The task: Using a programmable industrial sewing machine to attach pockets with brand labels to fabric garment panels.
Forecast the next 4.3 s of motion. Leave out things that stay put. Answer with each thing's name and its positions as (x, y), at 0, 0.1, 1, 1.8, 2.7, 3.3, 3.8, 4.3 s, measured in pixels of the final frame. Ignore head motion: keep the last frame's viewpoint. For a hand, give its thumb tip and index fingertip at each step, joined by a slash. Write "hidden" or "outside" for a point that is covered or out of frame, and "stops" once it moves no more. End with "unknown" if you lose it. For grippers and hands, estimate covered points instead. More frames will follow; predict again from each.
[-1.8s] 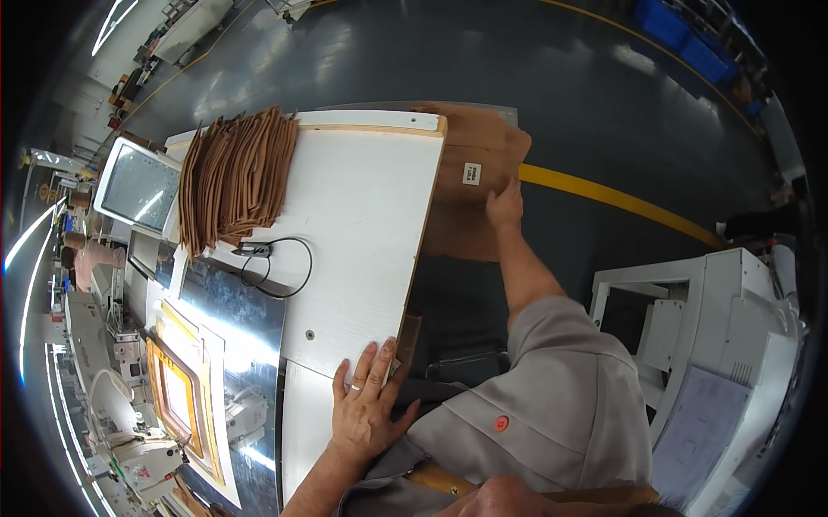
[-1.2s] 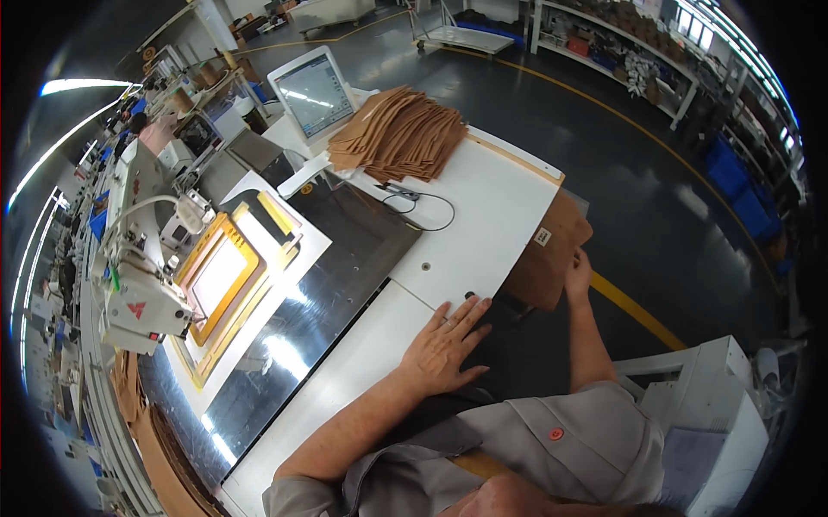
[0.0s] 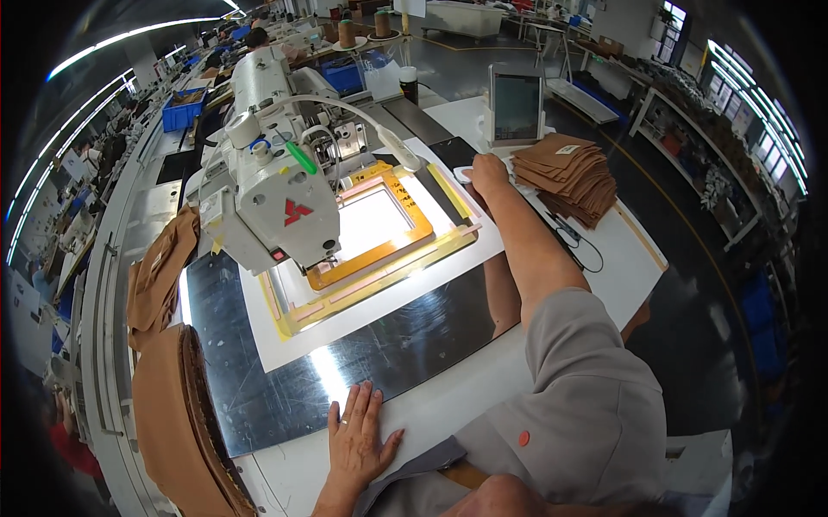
thin white translucent strip: (463, 174) (462, 176) (388, 292) (375, 282) (384, 275) (393, 268) (371, 269) (371, 269)
large brown fabric panel: (168, 420) (168, 420) (168, 420) (168, 420) (168, 420) (168, 420) (168, 420) (176, 437)
left hand: (401, 432)/(376, 395) (398, 433)/(375, 395) (393, 287)/(386, 283) (350, 306)/(340, 292) (392, 297)/(351, 272) (400, 288)/(356, 266) (332, 289)/(286, 282) (189, 386)/(183, 385)
right hand: (462, 175)/(475, 168) (464, 173)/(474, 169) (402, 292)/(403, 287) (424, 266)/(402, 256) (407, 290)/(410, 248) (413, 272)/(419, 234) (416, 256)/(437, 219) (429, 228)/(448, 199)

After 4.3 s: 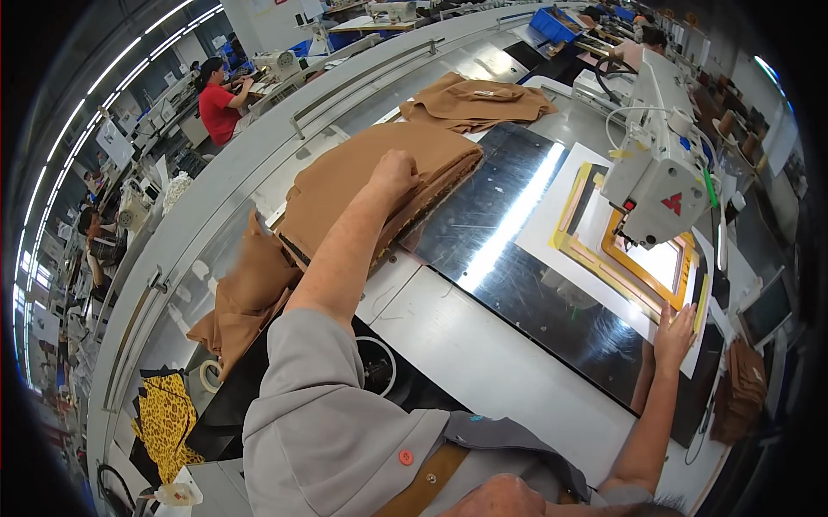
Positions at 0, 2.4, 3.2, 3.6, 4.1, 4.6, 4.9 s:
large brown fabric panel: (369, 187) (589, 346) (626, 281) (640, 266) (645, 260) (635, 265) (636, 266)
left hand: (419, 179)/(414, 173) (571, 249)/(560, 242) (591, 197)/(591, 188) (563, 201)/(562, 193) (561, 279)/(565, 231) stops
right hand: (666, 307)/(689, 307) (664, 325)/(667, 333) (683, 252)/(683, 250) (703, 228)/(709, 224) (673, 341)/(692, 316) stops

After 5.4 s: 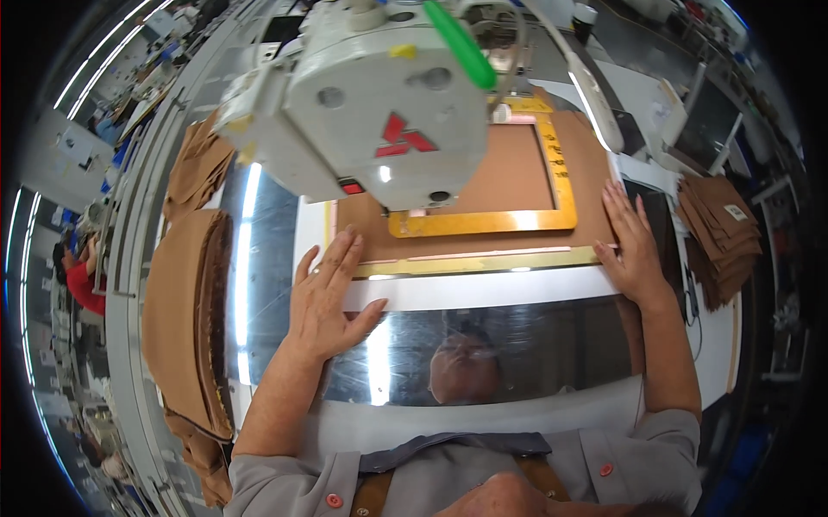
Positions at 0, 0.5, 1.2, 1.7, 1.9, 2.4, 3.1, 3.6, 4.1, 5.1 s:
large brown fabric panel: (481, 191) (494, 187) stops
brown pocket with white brand label: (722, 209) (722, 209) (722, 209) (722, 209) (722, 209) (722, 209) (723, 205) (678, 230) (574, 281) (530, 244)
left hand: (377, 301)/(358, 239) (364, 297)/(350, 246) (360, 293)/(349, 240) (361, 294)/(348, 245) (355, 291)/(343, 244) (361, 284)/(353, 239) (345, 266)/(336, 240) (400, 304)/(404, 277) (517, 355)/(525, 330) (463, 319)/(481, 295)
right hand: (595, 244)/(606, 192) (597, 283)/(608, 234) (595, 282)/(609, 231) (591, 283)/(606, 237) (587, 284)/(601, 237) (591, 275)/(603, 234) (716, 220)/(712, 218) (646, 268)/(651, 273) (558, 263)/(576, 233) (490, 193)/(491, 184)

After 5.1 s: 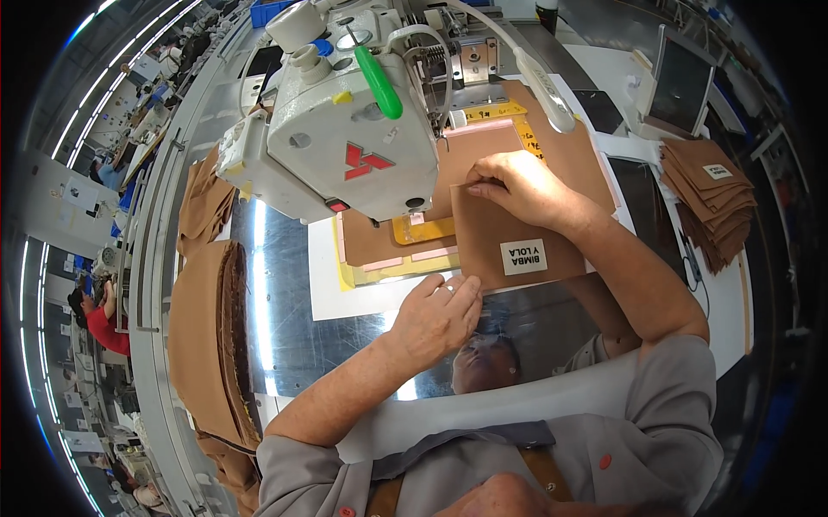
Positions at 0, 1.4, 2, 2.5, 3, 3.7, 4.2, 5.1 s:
brown pocket with white brand label: (515, 233) (470, 176) (464, 177) (474, 176) (474, 177) (475, 174) (476, 175) (479, 198)
left hand: (463, 311)/(476, 287) (435, 251)/(419, 223) (435, 254)/(418, 221) (449, 253)/(429, 217) (465, 262)/(437, 220) (467, 257)/(438, 214) (471, 260)/(440, 217) (473, 300)/(446, 245)
right hand: (473, 191)/(473, 182) (421, 148)/(418, 141) (426, 153)/(422, 152) (430, 176)/(436, 160) (433, 209)/(429, 156) (431, 206)/(431, 152) (434, 207)/(438, 159) (439, 181)/(430, 166)

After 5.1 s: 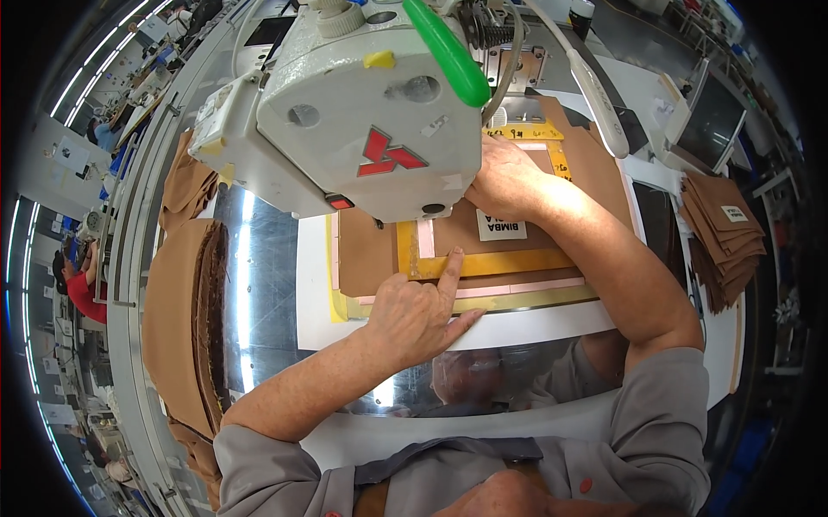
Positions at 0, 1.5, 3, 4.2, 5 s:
brown pocket with white brand label: (494, 207) (500, 272) (501, 272) (495, 269) (463, 273)
left hand: (473, 316)/(451, 253) (452, 397)/(443, 322) (449, 315)/(441, 261) (453, 307)/(432, 235) (408, 297)/(392, 238)
right hand: (451, 181)/(441, 163) (463, 269)/(450, 226) (460, 270)/(447, 229) (514, 283)/(529, 219) (505, 280)/(519, 218)

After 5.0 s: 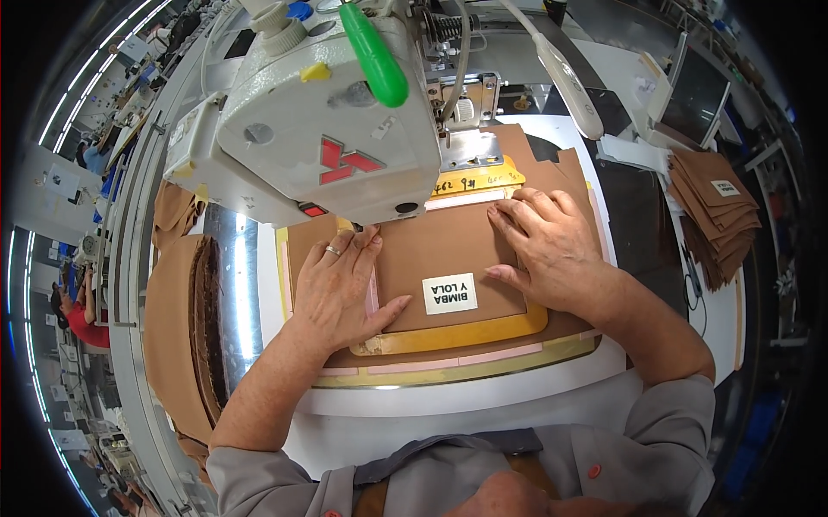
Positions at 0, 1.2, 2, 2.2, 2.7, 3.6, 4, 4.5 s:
brown pocket with white brand label: (446, 269) (381, 278) (365, 281) (362, 281) (358, 283) (358, 277) (357, 257) (353, 239)
left hand: (395, 297)/(374, 240) (344, 287)/(314, 251) (408, 272)/(410, 227) (413, 274)/(414, 225) (412, 287)/(414, 229) (412, 291)/(418, 238) (412, 302)/(419, 261) (411, 294)/(418, 244)
right hand: (489, 273)/(500, 209) (433, 288)/(441, 231) (432, 289)/(431, 243) (431, 308)/(436, 282) (434, 336)/(448, 313) (440, 348)/(442, 320) (439, 333)/(437, 303) (436, 312)/(435, 270)

